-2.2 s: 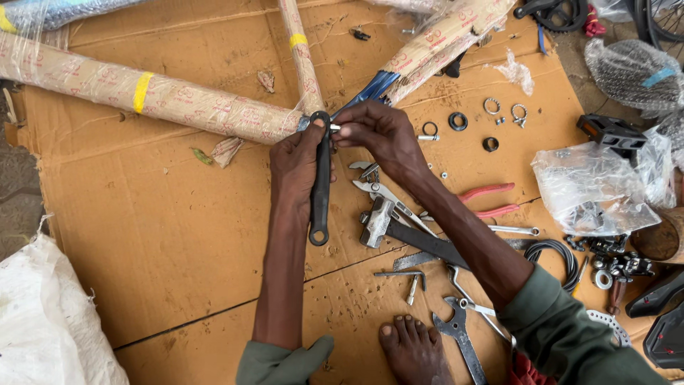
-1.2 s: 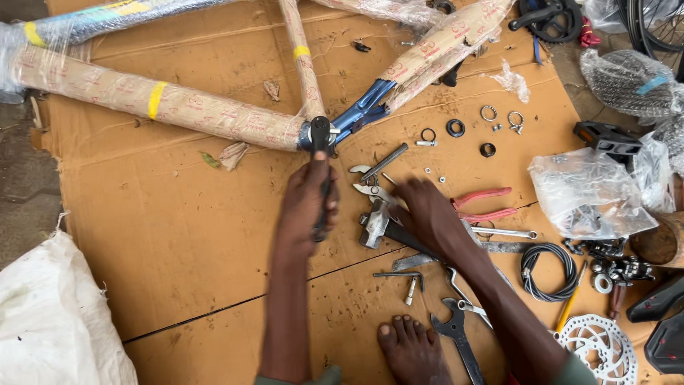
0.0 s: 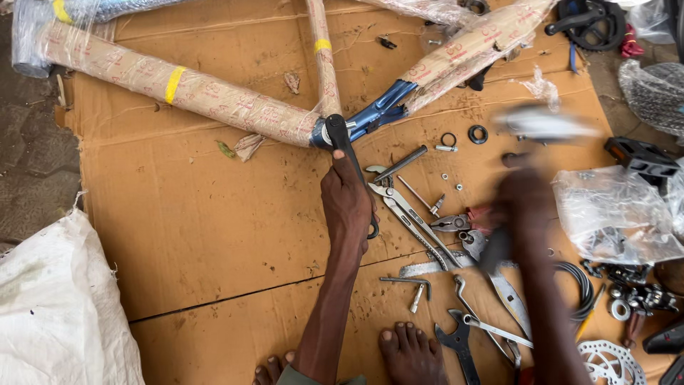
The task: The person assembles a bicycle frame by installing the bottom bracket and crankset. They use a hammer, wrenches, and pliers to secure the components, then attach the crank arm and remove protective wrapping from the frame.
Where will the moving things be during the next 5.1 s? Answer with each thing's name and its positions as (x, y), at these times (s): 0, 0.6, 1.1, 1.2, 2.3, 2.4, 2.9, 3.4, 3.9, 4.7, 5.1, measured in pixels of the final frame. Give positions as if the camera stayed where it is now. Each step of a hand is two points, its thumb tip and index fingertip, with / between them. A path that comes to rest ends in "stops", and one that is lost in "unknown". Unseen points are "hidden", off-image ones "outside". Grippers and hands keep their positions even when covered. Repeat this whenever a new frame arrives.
black crank arm: (355, 174) (343, 169) (344, 166) (336, 165) (276, 101) (288, 89) (296, 75) (296, 74) (296, 73) (295, 73) (299, 96)
hammer with black handle: (524, 176) (426, 154) (541, 151) (376, 162) (391, 250) stops
small silver nut: (458, 187) (458, 187) (458, 187) (458, 187) hidden hidden (327, 120) (322, 118) (322, 114) (320, 119) (316, 119)
left hand: (335, 150)/(362, 187) (324, 142)/(349, 173) (324, 142)/(351, 176) (321, 139)/(347, 174) (249, 65)/(263, 14) (262, 45)/outside (288, 31)/(297, 59) (287, 39)/(305, 71) (286, 41)/(307, 70) (284, 43)/(305, 69) (285, 48)/(301, 71)
right hand: (497, 190)/(502, 185) (436, 146)/(426, 162) (478, 118)/(461, 137) (387, 133)/(380, 154) (457, 191)/(452, 180) (449, 186)/(447, 179) (329, 126)/(328, 113) (322, 121)/(319, 112) (316, 103)/(326, 127) (320, 123)/(319, 117) (327, 128)/(320, 117)

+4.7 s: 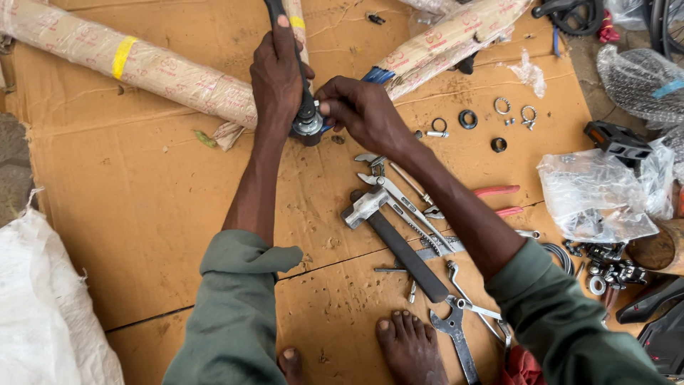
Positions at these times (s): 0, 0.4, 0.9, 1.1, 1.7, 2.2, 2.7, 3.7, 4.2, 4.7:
black crank arm: (291, 53) (295, 79) (300, 100) (300, 90) (291, 61) (287, 56) (286, 56) (286, 54) (286, 52) (283, 42)
offset ring spanner: (526, 233) (526, 233) (526, 233) (526, 233) (462, 189) (333, 147) (336, 166) (338, 161) (340, 155) (309, 52)
flat steel multi-hole wrench: (514, 221) (514, 221) (514, 221) (495, 288) (459, 273) stops
left hand: (281, 18)/(300, 49) (281, 24)/(297, 51) (318, 65)/(305, 86) (316, 58)/(303, 78) (297, 42)/(302, 62) (295, 38)/(301, 64) (298, 36)/(302, 59) (298, 35)/(302, 63) (298, 34)/(302, 59) (292, 33)/(299, 55)
right hand: (321, 109)/(320, 103) (328, 114)/(321, 103) (494, 232)/(496, 228) (477, 265)/(478, 258) (453, 206)/(454, 191) (334, 149)/(329, 108) (333, 141)/(330, 109) (338, 144)/(327, 156) (335, 172)/(339, 145) outside/(300, 14)

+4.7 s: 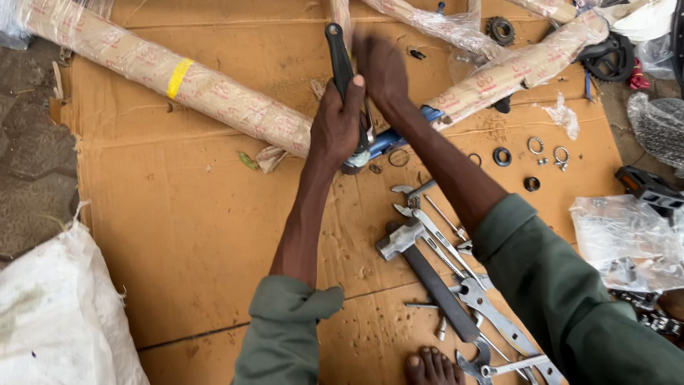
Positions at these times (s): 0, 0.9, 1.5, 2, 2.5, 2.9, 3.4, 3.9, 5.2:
black crank arm: (346, 83) (352, 95) (358, 90) (355, 92) (354, 91) (356, 94) (310, 143) (374, 214) (395, 195)
hammer with black handle: (425, 274) (425, 274) (425, 274) (425, 274) (425, 274) (425, 274) (425, 274) (460, 298) (438, 177)
offset ring spanner: (364, 91) (430, 217) stops
small silver nut: hidden hidden (378, 139) (375, 138) (375, 143) (377, 144) (433, 176) (481, 203) (481, 203)
paper-wrapped blue bicycle frame: (348, 109) (348, 109) (348, 109) (348, 109) (348, 109) (348, 109) (348, 109) (348, 109) (363, 107)
left hand: (359, 77)/(358, 95) (325, 65)/(363, 86) (346, 63)/(368, 83) (344, 64)/(365, 88) (343, 67)/(364, 89) (359, 70)/(337, 54) (310, 155)/(287, 132) (364, 192)/(381, 218) (377, 167)/(403, 199)
right hand: (353, 20)/(359, 55) (392, 180)/(398, 179) (387, 140)/(381, 141) (381, 143)/(380, 142) (380, 151)/(381, 136) (388, 141)/(384, 146) (472, 225)/(479, 225) (423, 299)/(439, 273) (430, 207)/(431, 212)

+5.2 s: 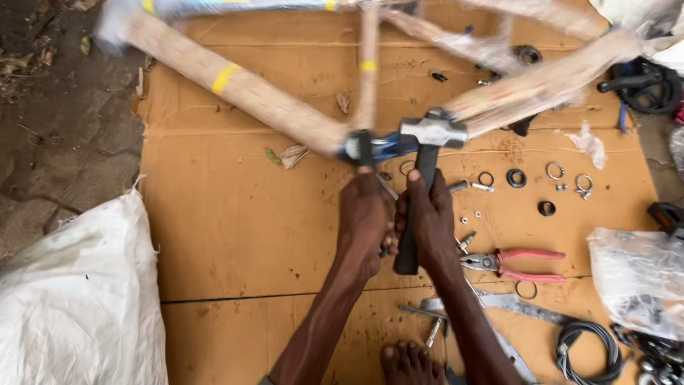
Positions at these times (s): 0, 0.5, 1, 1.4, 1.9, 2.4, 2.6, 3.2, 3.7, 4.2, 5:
black crank arm: (373, 190) (366, 183) (354, 186) (357, 191) (298, 125) (319, 103) (340, 97) (339, 95) (340, 94) (338, 95) (336, 99)
hammer with black handle: (422, 182) (678, 276) (443, 186) (421, 247) (394, 265) stops
small silver nut: (478, 214) (478, 214) (478, 214) (478, 214) (431, 185) (380, 153) (359, 139) (352, 142) (353, 141) (351, 142) hidden
paper-wrapped blue bicycle frame: (364, 115) (360, 111) (345, 114) (349, 120) stops
left hand: (358, 164)/(381, 196) (354, 161)/(378, 192) (344, 165)/(368, 190) (358, 178)/(367, 203) (274, 90)/(248, 50) (290, 58)/(303, 67) (339, 67)/(341, 65) (342, 68)/(345, 69) (343, 68)/(345, 67) (344, 69)/(343, 67) (350, 89)/(348, 102)
right hand: (421, 214)/(424, 220) (430, 325)/(434, 311) (429, 184)/(432, 190) (403, 250)/(407, 251) (454, 231)/(453, 222) (383, 166)/(384, 155) (362, 148)/(362, 136) (355, 147)/(353, 137) (358, 132)/(358, 143) (349, 137)/(356, 141) (391, 199)/(395, 195)

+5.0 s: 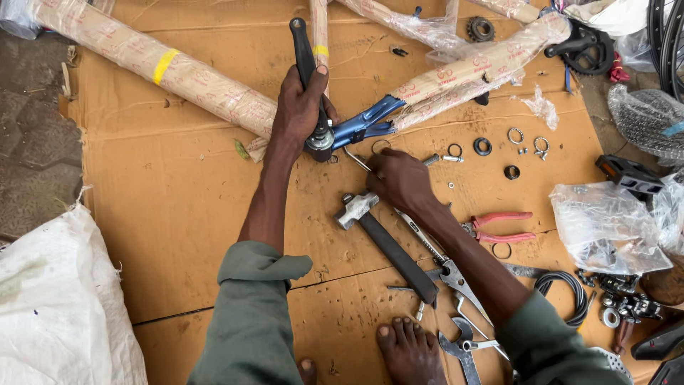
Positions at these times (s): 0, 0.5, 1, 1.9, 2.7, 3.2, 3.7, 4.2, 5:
offset ring spanner: (370, 169) (386, 174) (352, 171) (326, 57) (365, 10) (345, 157) (343, 179) (349, 179) (385, 58)
left hand: (323, 65)/(321, 80) (322, 63)/(320, 79) (322, 64)/(320, 79) (315, 59)/(318, 79) (318, 60)/(321, 77) (318, 60)/(319, 74) (318, 60)/(317, 75) (319, 61)/(322, 74) (321, 63)/(322, 62)
right hand: (374, 176)/(377, 172) (381, 179)/(373, 168) (353, 146)/(337, 159) outside (359, 22)/(357, 16) (338, 154)/(348, 119) (335, 147)/(334, 118) (339, 183)/(341, 140) (381, 63)/(383, 87)

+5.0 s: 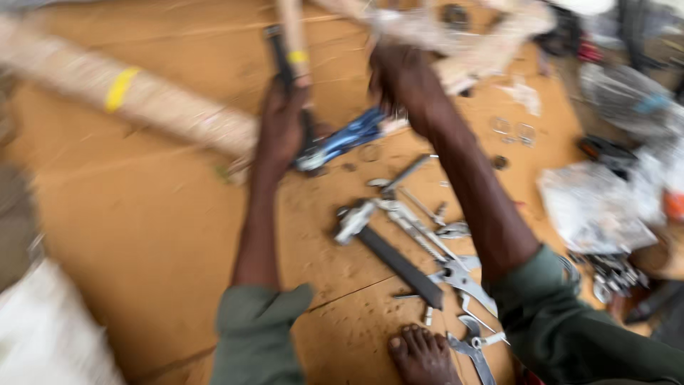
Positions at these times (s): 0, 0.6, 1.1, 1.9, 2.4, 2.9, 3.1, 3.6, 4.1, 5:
offset ring spanner: (378, 64) (401, 230) stops
silver cotter pin: (445, 155) (445, 155) (445, 155) (404, 184) (380, 193) (383, 195) (385, 193) (406, 193) (423, 186) (453, 172)
small silver nut: hidden hidden hidden hidden hidden hidden hidden (405, 192) (378, 173) (324, 135)
left hand: (308, 74)/(307, 71) (297, 85)/(295, 95) (253, 104)/(268, 119) (391, 187)/(382, 174) (379, 194)/(376, 192) (380, 196)/(380, 198) (381, 196)/(377, 200) (402, 183)/(393, 198) (431, 188)/(414, 187) (290, 72)/(305, 89)
right hand: (371, 68)/(375, 93) (431, 165)/(428, 174) (522, 150)/(515, 152) (420, 182)/(416, 178) (390, 186)/(385, 191) (393, 190)/(384, 195) (400, 193)/(392, 185) (416, 194)/(412, 186) (442, 182)/(439, 176) (327, 142)/(323, 130)

